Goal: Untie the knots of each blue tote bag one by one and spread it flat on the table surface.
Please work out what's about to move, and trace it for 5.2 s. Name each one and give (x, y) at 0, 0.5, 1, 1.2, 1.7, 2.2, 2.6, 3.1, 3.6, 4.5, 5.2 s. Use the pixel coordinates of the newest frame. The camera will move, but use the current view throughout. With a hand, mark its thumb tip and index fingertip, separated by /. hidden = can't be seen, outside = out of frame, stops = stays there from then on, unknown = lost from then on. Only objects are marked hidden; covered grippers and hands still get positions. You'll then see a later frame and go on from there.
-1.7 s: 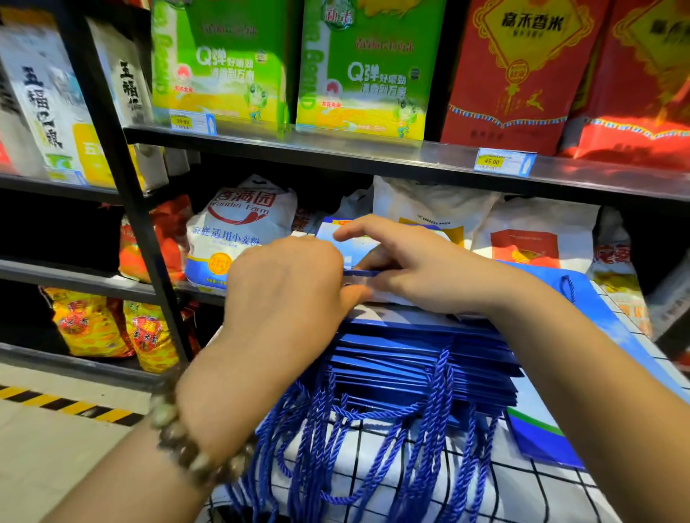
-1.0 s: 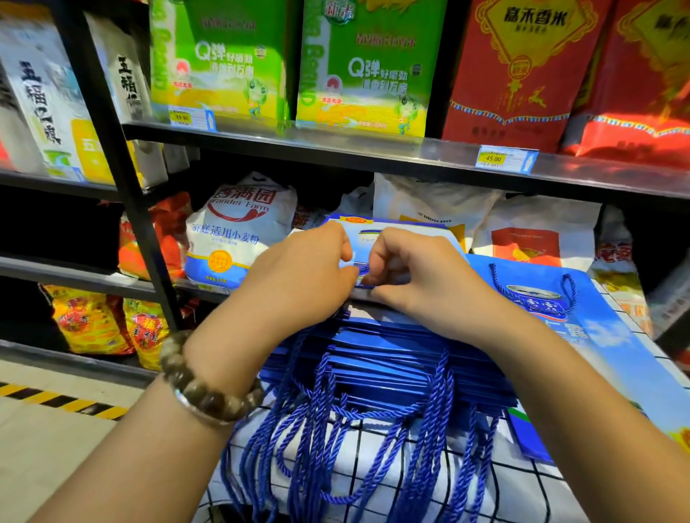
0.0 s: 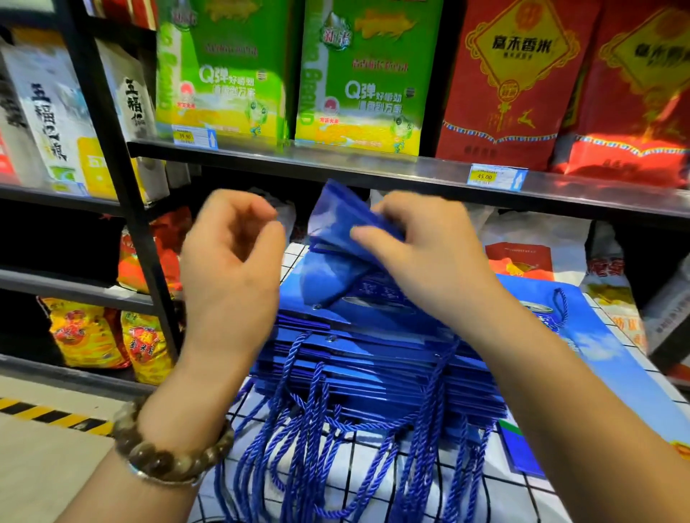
blue paper tote bag with rope handles: (350, 239) (363, 175) (367, 282) (365, 281) (361, 283) (380, 280) (386, 287) (367, 283) (366, 279) stops
left hand: (279, 224)/(280, 213) (407, 304)/(377, 193) (363, 350)/(373, 300) (361, 351)/(371, 302) (324, 295)/(360, 273) (379, 265)/(384, 229) (390, 286)/(383, 301) (423, 302)/(414, 198) (426, 289)/(408, 303) (415, 325)/(404, 308) (408, 296)/(397, 306)
right hand: (348, 222)/(357, 233) (442, 195)/(447, 176) (478, 279)/(475, 280) (483, 270)/(483, 263) (353, 335)/(342, 301) (347, 310)/(371, 329) (411, 208)/(415, 229) (398, 273)/(388, 265) (429, 247)/(430, 251) (411, 290)/(413, 297) (406, 295)/(403, 308)

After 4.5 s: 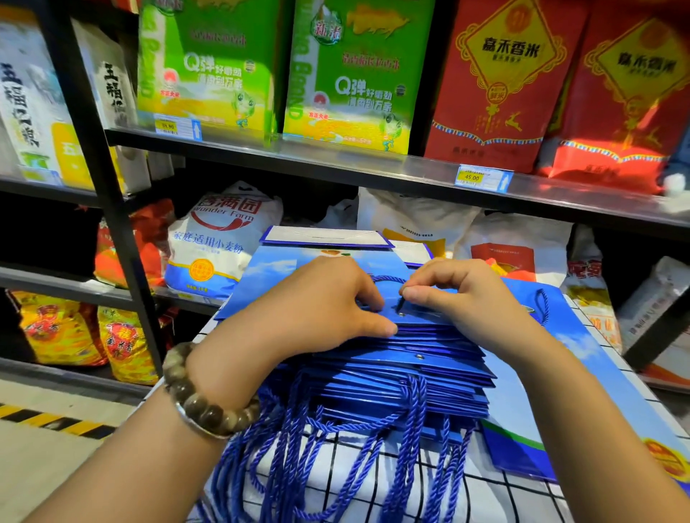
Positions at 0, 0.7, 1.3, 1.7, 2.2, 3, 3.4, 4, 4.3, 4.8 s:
blue paper tote bag with rope handles: (350, 278) (349, 276) (343, 268) (348, 269) (348, 274) (381, 248) (423, 144) (553, 140) (629, 278) (550, 346)
left hand: (400, 325)/(389, 307) (393, 296)/(382, 305) (414, 298)/(375, 297) (391, 290)/(381, 312) (402, 324)/(393, 281) (336, 234)/(322, 140) (301, 219)/(297, 211) (461, 104)/(423, 22) (520, 211)/(507, 150) (460, 302)/(463, 287)
right hand: (396, 289)/(398, 296) (391, 294)/(388, 307) (385, 300)/(391, 319) (395, 300)/(383, 293) (400, 287)/(408, 300) (433, 259)/(451, 256) (577, 152)/(511, 168) (572, 156)/(594, 139) (646, 233)/(664, 234) (552, 339)/(584, 340)

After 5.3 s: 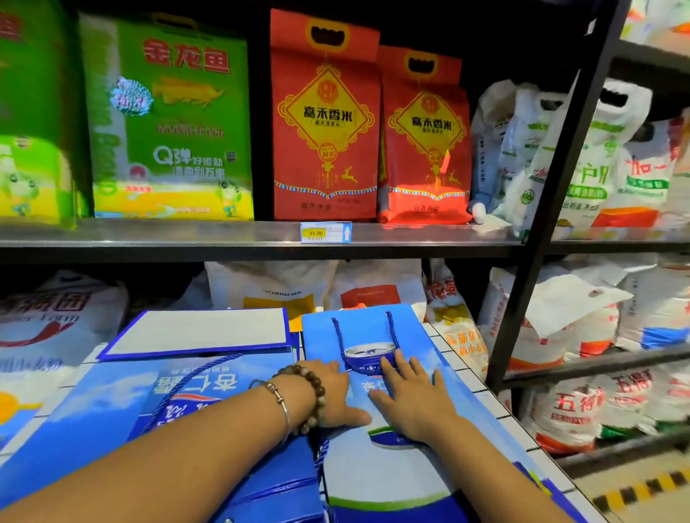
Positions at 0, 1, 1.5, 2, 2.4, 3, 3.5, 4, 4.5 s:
blue paper tote bag with rope handles: (394, 431) outside stops
blue paper tote bag with rope handles: (183, 394) (193, 410) (168, 451) (146, 481) (130, 480) (87, 512) (88, 518) (91, 490) (95, 483)
left hand: (369, 414)/(339, 376) (150, 457)/(118, 453) (73, 498)/(74, 497) (179, 440)/(159, 482) (169, 462)/(164, 492) outside/(166, 494) outside/(130, 507) (96, 510)/(124, 481) (232, 518)/outside
right hand: (370, 386)/(383, 351) (268, 358)/(248, 340) (204, 379)/(203, 375) (153, 356)/(149, 369) (163, 409)/(117, 400) (205, 466)/(192, 490) (209, 500)/outside outside (199, 515)/outside

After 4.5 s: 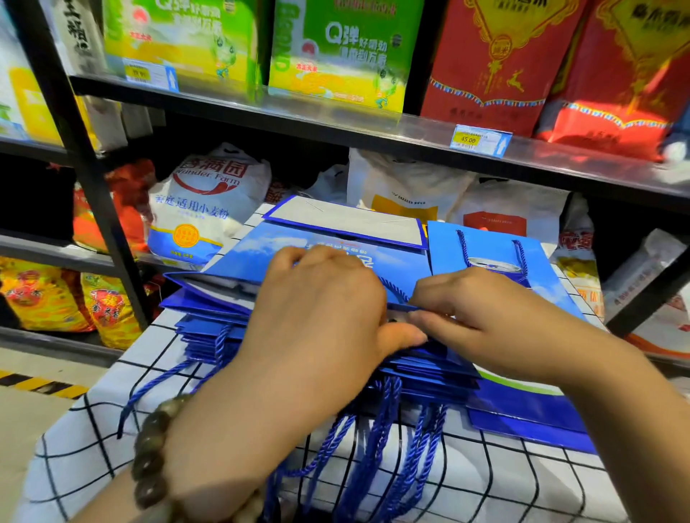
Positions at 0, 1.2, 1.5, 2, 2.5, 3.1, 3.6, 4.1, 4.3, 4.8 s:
blue paper tote bag with rope handles: (334, 264) (334, 265) (333, 263) (334, 265) (333, 261) (335, 262) (363, 203) (317, 173) (321, 233) (327, 237)
left hand: (437, 311)/(379, 314) (378, 318)/(363, 335) (390, 309)/(359, 300) (386, 320)/(380, 288) (400, 300)/(388, 279) (415, 334)/(396, 293) (364, 159)/(367, 165) (281, 234)/(251, 174) (291, 294)/(286, 232) (438, 349)/(423, 291)
right hand: (398, 308)/(441, 335) (394, 300)/(381, 301) (387, 307)/(390, 320) (385, 294)/(407, 309) (385, 281)/(419, 311) (392, 290)/(406, 306) (383, 226)/(375, 210) (317, 286)/(301, 199) (336, 298)/(322, 260) (337, 282)/(353, 280)

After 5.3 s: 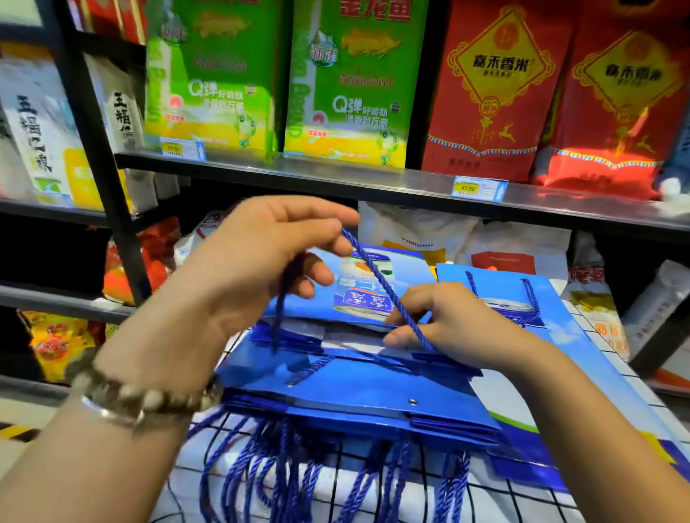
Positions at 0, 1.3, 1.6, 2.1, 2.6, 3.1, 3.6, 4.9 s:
blue paper tote bag with rope handles: (356, 293) (343, 296) (342, 310) (332, 311) (336, 313) (334, 310) (337, 311) (346, 261)
left hand: (339, 230)/(360, 223) (321, 293)/(306, 279) (335, 371)/(315, 330) (323, 344)/(310, 347) (313, 319)/(283, 321) (310, 331)/(281, 358) (335, 320)/(320, 301) (307, 262)/(324, 259)
right hand: (377, 340)/(391, 329) (332, 304)/(333, 296) (324, 334)/(340, 344) (305, 341)/(315, 351) (311, 337)/(305, 340) (322, 335)/(348, 339) (328, 350)/(336, 346) (382, 249)/(368, 235)

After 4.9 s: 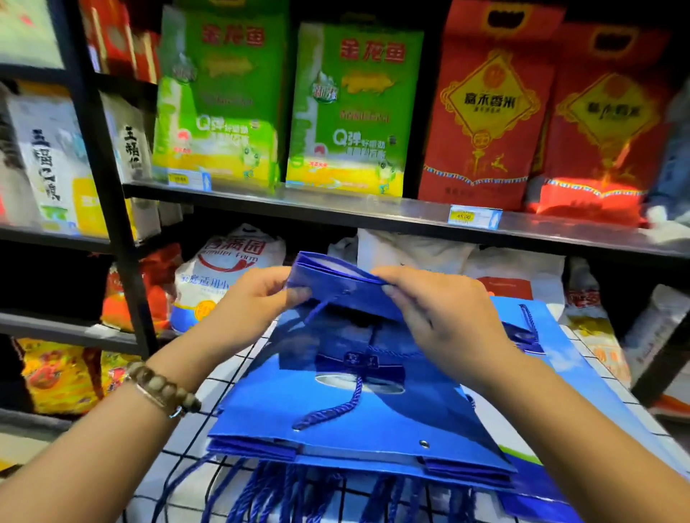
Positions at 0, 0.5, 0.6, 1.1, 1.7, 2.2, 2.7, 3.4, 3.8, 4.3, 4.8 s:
blue paper tote bag with rope handles: (350, 293) (373, 175) (373, 155) (511, 242) (522, 387) (529, 391) (515, 395) (536, 389) stops
blue paper tote bag with rope handles: (361, 377) (361, 377) (361, 377) (361, 377) (361, 377) (361, 377) (361, 377) (395, 358) (364, 364) (361, 362) (361, 389)
left hand: (311, 291)/(327, 290) (283, 143)/(293, 152) (289, 134)/(290, 120) (422, 167)/(411, 139) (464, 337)/(433, 315) (514, 370)/(492, 332) (518, 375)/(490, 339) (361, 362)/(342, 365) (364, 364)/(351, 355) (301, 321)/(302, 345) (342, 318)/(320, 303)
right hand: (385, 282)/(371, 268) (420, 208)/(448, 184) (433, 179)/(460, 159) (538, 183)/(575, 147) (543, 354)/(562, 336) (522, 343)/(538, 317) (507, 363)/(525, 336) (379, 367)/(341, 361) (351, 341)/(355, 345) (376, 372)/(382, 373) (402, 342)/(404, 351)

